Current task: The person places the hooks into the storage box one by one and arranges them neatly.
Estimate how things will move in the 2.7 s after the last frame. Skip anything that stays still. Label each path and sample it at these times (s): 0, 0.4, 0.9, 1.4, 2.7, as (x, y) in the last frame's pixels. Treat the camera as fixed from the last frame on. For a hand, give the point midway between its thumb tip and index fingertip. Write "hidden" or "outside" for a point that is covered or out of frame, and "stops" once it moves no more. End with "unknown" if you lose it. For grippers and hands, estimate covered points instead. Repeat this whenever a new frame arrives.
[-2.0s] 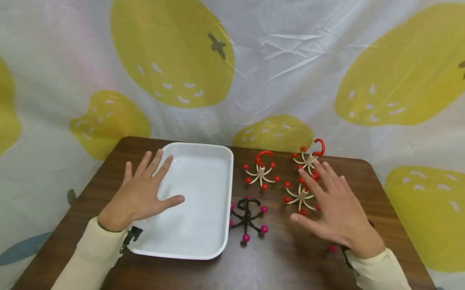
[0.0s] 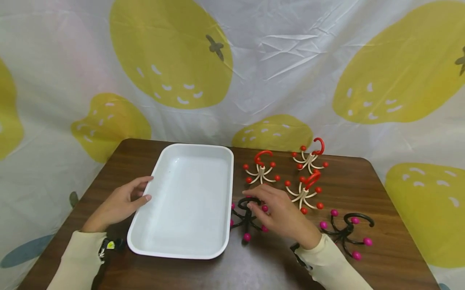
black hook hanger with pink balls: (248, 216) (248, 216) (251, 214) (258, 204) (248, 171)
right hand: (247, 197) (248, 195) (250, 193) (257, 184) (247, 150)

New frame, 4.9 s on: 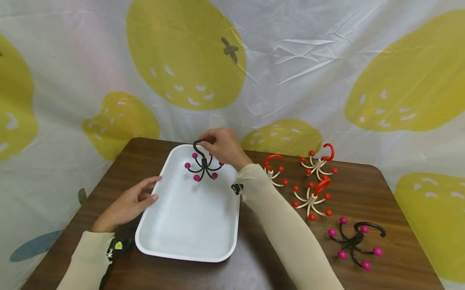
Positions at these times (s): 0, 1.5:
black hook hanger with pink balls: (204, 164) (195, 165)

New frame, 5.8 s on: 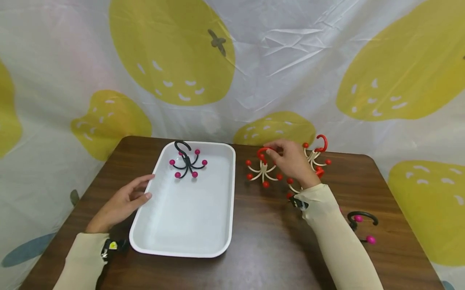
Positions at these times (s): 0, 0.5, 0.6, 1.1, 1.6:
cream hook hanger with red balls: (264, 167) (262, 165) (262, 164) (259, 161) (250, 158)
right hand: (266, 149) (264, 146) (264, 145) (259, 141) (252, 136)

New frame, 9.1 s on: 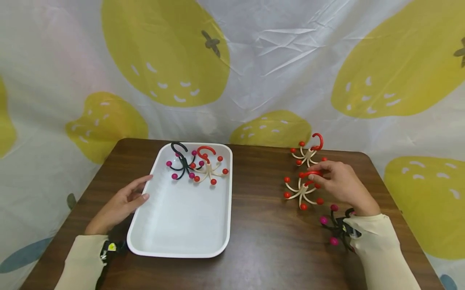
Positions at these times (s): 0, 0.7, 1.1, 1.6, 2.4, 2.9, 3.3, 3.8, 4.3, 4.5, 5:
cream hook hanger with red balls: (303, 188) (303, 189) (304, 189) (298, 186) (282, 174) (263, 172) (251, 173) (230, 174) (211, 178) (202, 180) (186, 183)
right hand: (307, 173) (307, 173) (306, 170) (300, 166) (281, 153) (261, 150) (248, 151) (227, 152) (209, 156) (201, 157) (186, 160)

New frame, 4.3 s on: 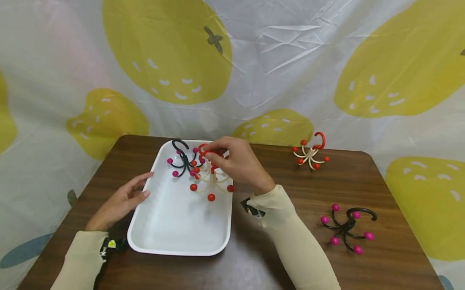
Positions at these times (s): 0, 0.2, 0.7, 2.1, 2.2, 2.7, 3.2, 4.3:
cream hook hanger with red balls: (212, 176) (203, 178) (187, 181) (174, 187) stops
right hand: (210, 154) (202, 155) (187, 158) (167, 167) (167, 167) (171, 165) (180, 162) (210, 158)

